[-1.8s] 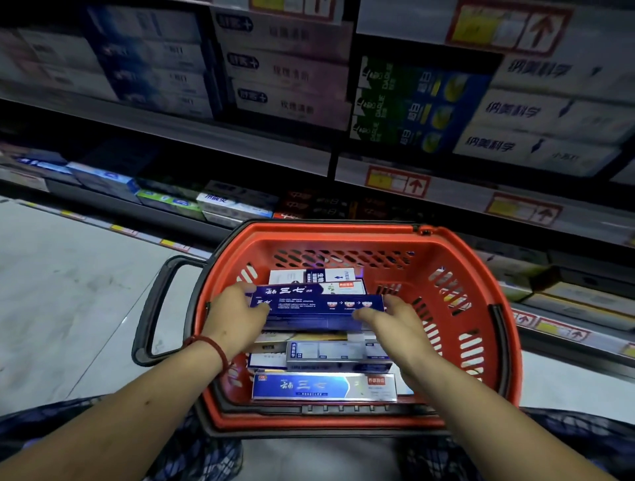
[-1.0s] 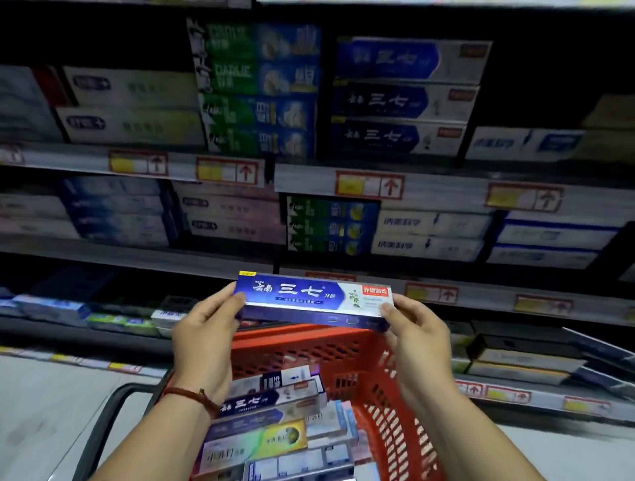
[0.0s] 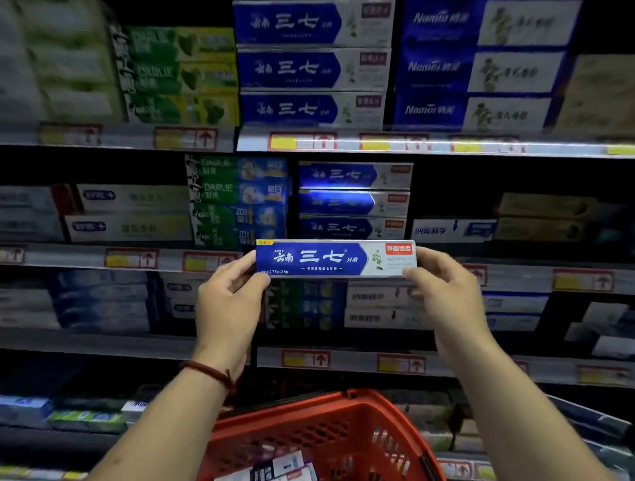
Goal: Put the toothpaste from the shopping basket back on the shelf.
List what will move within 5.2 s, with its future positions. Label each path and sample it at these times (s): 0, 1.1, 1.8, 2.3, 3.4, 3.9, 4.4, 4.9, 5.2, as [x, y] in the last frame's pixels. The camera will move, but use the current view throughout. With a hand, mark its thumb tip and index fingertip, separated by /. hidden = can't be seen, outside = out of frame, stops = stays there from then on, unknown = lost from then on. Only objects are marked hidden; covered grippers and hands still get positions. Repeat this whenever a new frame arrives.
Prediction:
blue and silver Sanqi toothpaste box: [335, 259] [350, 242] stops
blue and silver Sanqi toothpaste box: [288, 476] [288, 476] [288, 476] [288, 476] outside [261, 409] [285, 298] [340, 238] [356, 214]
left hand: [263, 270]/[258, 248] [300, 253]/[289, 232] [308, 261]/[295, 231] [259, 372]/[256, 334] outside [222, 415]/[235, 395] [237, 297]/[219, 293] [276, 249]/[269, 229] [285, 249]/[285, 214]
right hand: [406, 265]/[405, 245] [397, 250]/[412, 237] [386, 256]/[400, 234] [279, 381]/[281, 335] outside/[299, 453] [305, 390]/[319, 369] [338, 294]/[359, 290] [393, 249]/[400, 238] [410, 233]/[420, 215]

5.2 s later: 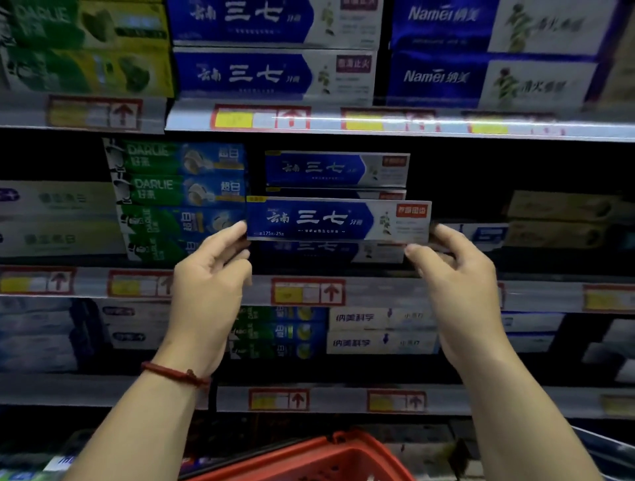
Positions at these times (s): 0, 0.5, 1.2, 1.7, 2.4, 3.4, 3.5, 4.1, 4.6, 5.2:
left hand: [241, 268]/[242, 220] [277, 261]/[259, 217] [288, 273]/[267, 225] [254, 396]/[249, 331] outside outside outside outside outside outside
right hand: [410, 245]/[423, 220] [392, 255]/[393, 246] [384, 265]/[383, 245] [300, 357]/[313, 299] outside outside outside outside outside outside/[339, 473]

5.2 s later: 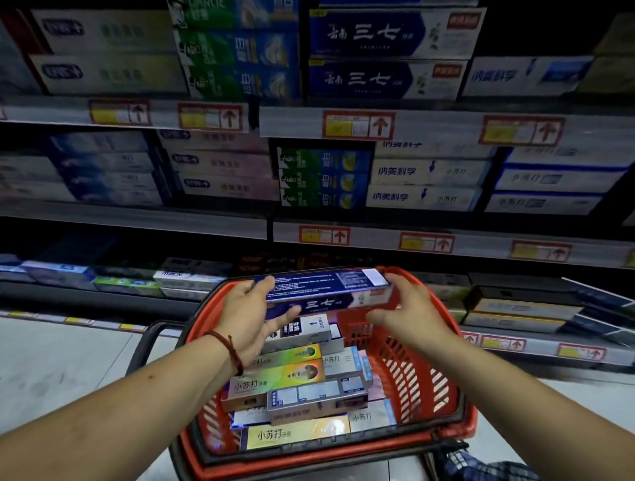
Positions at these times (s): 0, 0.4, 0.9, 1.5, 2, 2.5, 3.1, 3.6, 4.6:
blue and silver Sanqi toothpaste box: [322, 293] [350, 297] [336, 271] [317, 266] [293, 246] [342, 207] [385, 151] [418, 14] outside
left hand: [276, 279]/[278, 284] [299, 275]/[309, 267] [307, 308]/[303, 267] [312, 292]/[310, 292] [261, 241]/[255, 236] [271, 225]/[274, 219] [299, 159]/[293, 144] [300, 53]/[317, 17] [329, 18]/[330, 16]
right hand: [359, 311]/[373, 276] [344, 319]/[347, 283] [382, 273]/[372, 264] [327, 302]/[325, 293] [351, 272]/[348, 266] [407, 205]/[418, 204] [461, 162]/[462, 150] [508, 36]/[498, 7] [471, 31]/[479, 13]

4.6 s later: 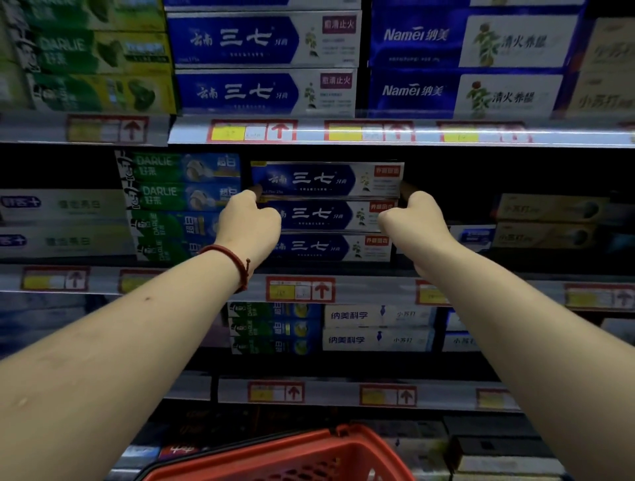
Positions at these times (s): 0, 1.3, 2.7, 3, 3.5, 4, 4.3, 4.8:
left hand: [266, 211]/[269, 207] outside outside outside outside outside outside outside
right hand: [387, 223]/[390, 215] outside outside outside outside outside outside/[283, 456] outside/[293, 456]

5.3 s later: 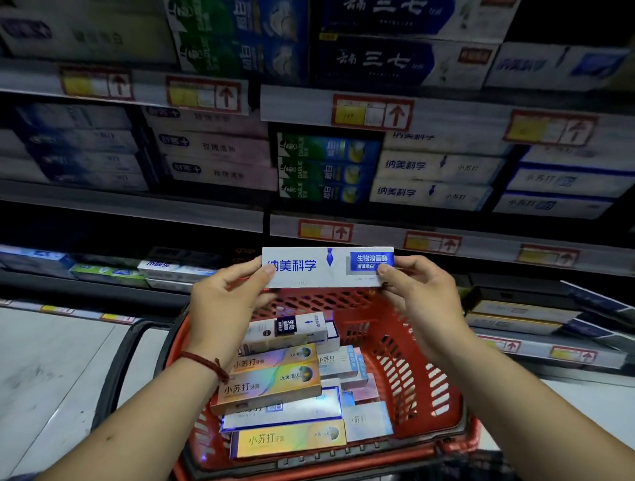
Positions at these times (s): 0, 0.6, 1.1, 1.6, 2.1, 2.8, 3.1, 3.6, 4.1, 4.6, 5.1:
white Namei toothpaste box with blue label: [327, 267] [479, 157] [619, 60] [588, 80] [582, 80] stops
white Namei toothpaste box with blue label: [284, 329] [284, 329] [284, 329] [284, 329] [284, 329] [284, 329] [285, 328] [289, 327] [302, 285] [296, 312] [319, 277]
left hand: [270, 269]/[266, 259] [409, 171]/[417, 134] [555, 68]/[584, 41] [536, 91]/[543, 73] [481, 113]/[476, 58] [282, 307]/[268, 275] [262, 337]/[253, 337] [259, 327]/[257, 330] [263, 278]/[253, 277] [309, 256]/[329, 272] [280, 246]/[318, 252]
right hand: [382, 267]/[384, 263] [548, 171]/[557, 150] outside outside [602, 101]/outside [320, 306]/[327, 277] [316, 337]/[317, 323] [319, 331]/[319, 324] [345, 286]/[358, 281] [285, 329]/[289, 270] [370, 234]/[376, 239]

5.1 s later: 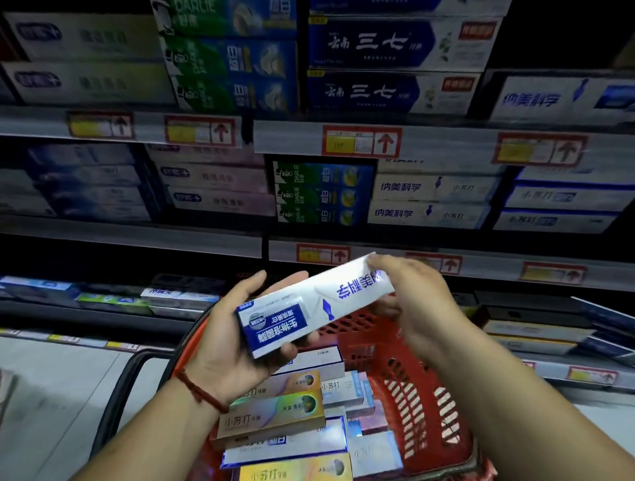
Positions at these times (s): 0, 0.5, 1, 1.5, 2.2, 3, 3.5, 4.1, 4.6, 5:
white Namei toothpaste box with blue label: [316, 304] [275, 283] [313, 275] [308, 259] [411, 197] [598, 38] [594, 49] stops
left hand: [274, 276]/[312, 280] [256, 271]/[260, 273] [293, 312]/[301, 276] [246, 273]/[244, 266] [353, 225]/[355, 180] [543, 56]/[550, 29] [532, 89]/[545, 85] [511, 93]/[509, 68] [392, 210]/[381, 156] [305, 317]/[297, 265]
right hand: [365, 260]/[373, 263] [322, 299]/[324, 294] [335, 266]/[348, 257] [365, 264]/[377, 258] [487, 209]/[486, 181] outside outside outside [449, 183]/[469, 126] [334, 303]/[343, 252]

